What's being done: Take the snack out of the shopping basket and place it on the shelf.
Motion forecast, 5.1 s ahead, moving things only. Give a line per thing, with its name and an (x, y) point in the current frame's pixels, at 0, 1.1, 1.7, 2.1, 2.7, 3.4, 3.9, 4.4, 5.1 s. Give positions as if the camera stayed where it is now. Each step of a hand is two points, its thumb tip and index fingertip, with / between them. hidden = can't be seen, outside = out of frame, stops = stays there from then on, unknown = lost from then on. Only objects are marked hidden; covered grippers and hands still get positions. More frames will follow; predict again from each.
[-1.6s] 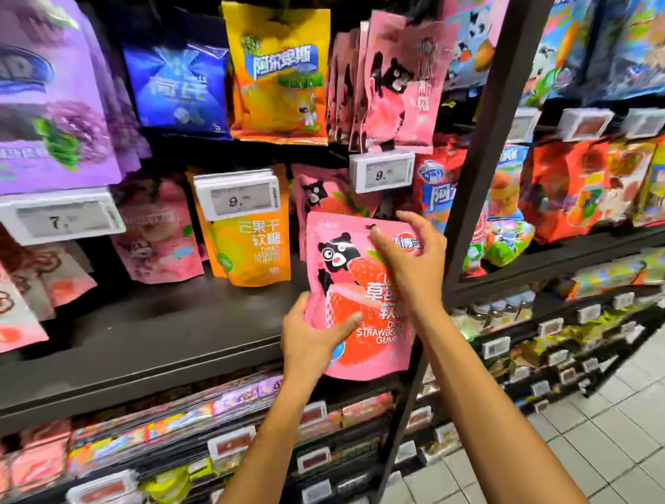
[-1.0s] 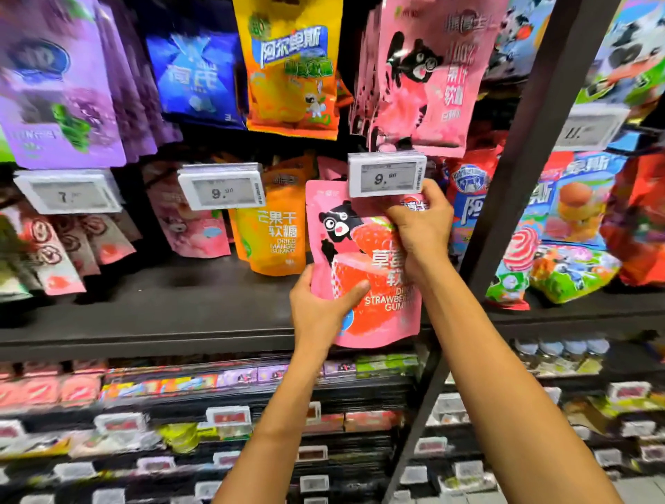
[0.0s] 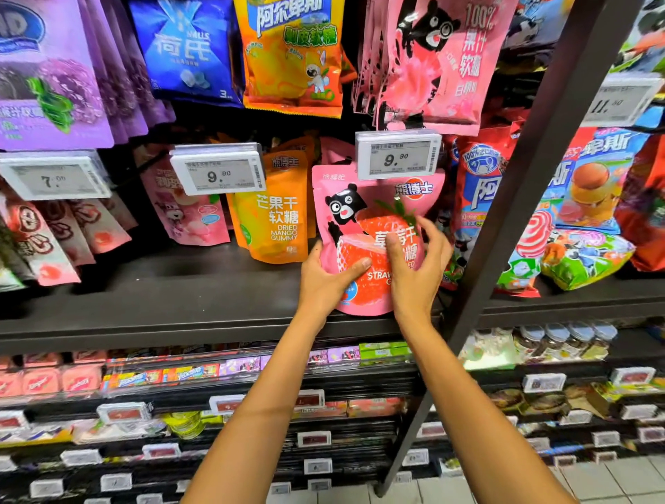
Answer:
pink strawberry gummy bag: (374, 237) (373, 220) hidden hidden hidden hidden hidden (368, 211) (368, 211)
pink strawberry gummy bag: hidden hidden outside outside outside outside outside (96, 436) (314, 403)
left hand: (369, 262)/(342, 243) (331, 270)/(305, 258) outside/(79, 502) outside outside outside outside outside (264, 494)/(245, 407)
right hand: (391, 236)/(416, 219) (384, 257)/(403, 245) (167, 449)/(161, 449) outside outside outside (35, 494)/outside (81, 418)/(61, 433) (368, 399)/(340, 396)

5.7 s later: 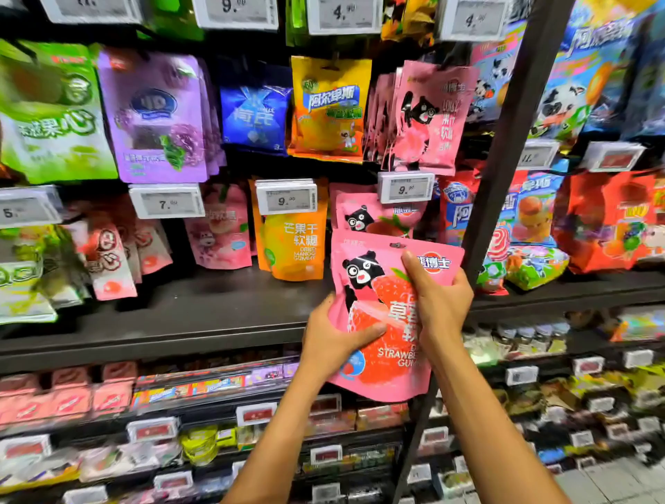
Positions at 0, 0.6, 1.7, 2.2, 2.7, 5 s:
pink strawberry gummy bag: (387, 315) (387, 275) (383, 261) (381, 257) (373, 249) hidden
left hand: (385, 329)/(361, 297) (387, 280)/(368, 257) (391, 266)/(364, 247) (381, 265)/(366, 251) (377, 260)/(359, 247) outside
right hand: (404, 254)/(421, 259) (403, 208)/(412, 217) (402, 220)/(407, 216) (397, 203)/(401, 216) (389, 204)/(396, 213) outside

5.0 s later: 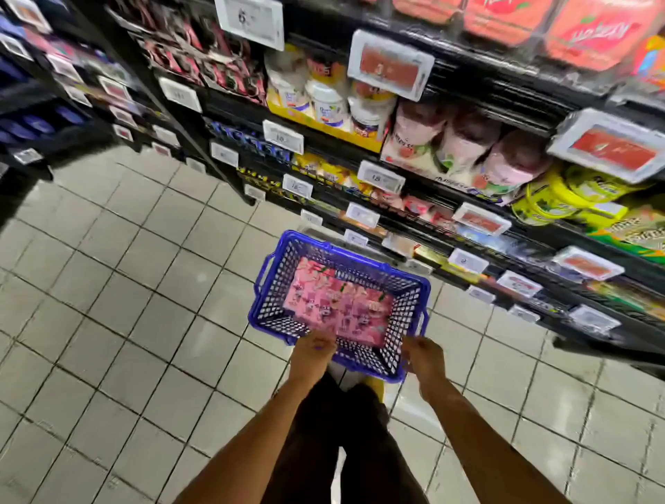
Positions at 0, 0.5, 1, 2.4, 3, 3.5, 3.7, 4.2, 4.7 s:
left hand: (333, 345)/(334, 346) (347, 320)/(344, 321) (356, 306)/(355, 314) unknown
right hand: (405, 342)/(401, 347) (378, 325)/(378, 326) (371, 324)/(368, 326) unknown

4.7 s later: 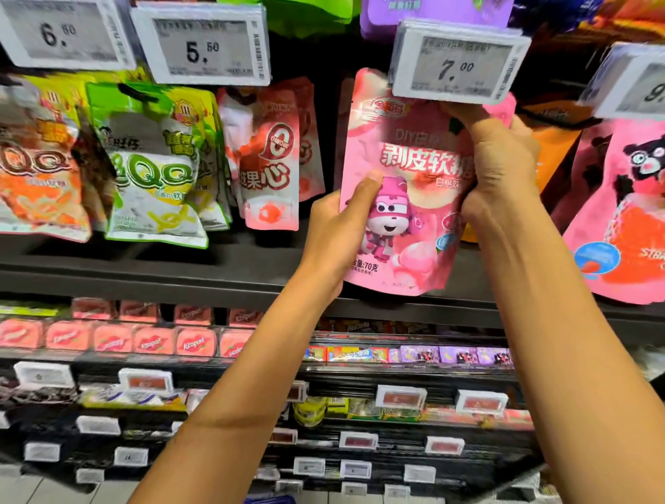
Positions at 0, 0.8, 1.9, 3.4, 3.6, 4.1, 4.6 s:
pink peach gummy bag: (410, 182) (411, 194) (389, 174) hidden hidden hidden hidden
left hand: (375, 173)/(391, 193) (368, 190)/(384, 199) (360, 171)/(362, 184) (151, 496)/(161, 492) outside outside outside
right hand: (431, 107)/(454, 99) (434, 132)/(449, 123) (405, 129)/(419, 121) (231, 475)/(218, 464) outside outside outside

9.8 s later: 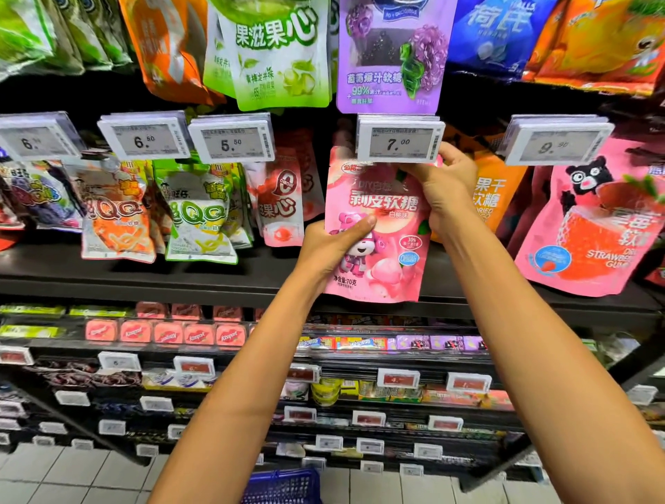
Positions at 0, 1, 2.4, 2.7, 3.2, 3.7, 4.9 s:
pink peach gummy bag: (378, 227) (373, 207) stops
pink peach gummy bag: hidden hidden outside outside outside outside (186, 396)
pink peach gummy bag: hidden hidden outside outside outside outside (148, 355)
left hand: (375, 222)/(368, 225) (324, 278)/(311, 261) outside outside outside outside (155, 418)/(153, 381)
right hand: (389, 162)/(406, 148) (393, 240)/(413, 232) outside outside outside outside (190, 381)/(238, 354)

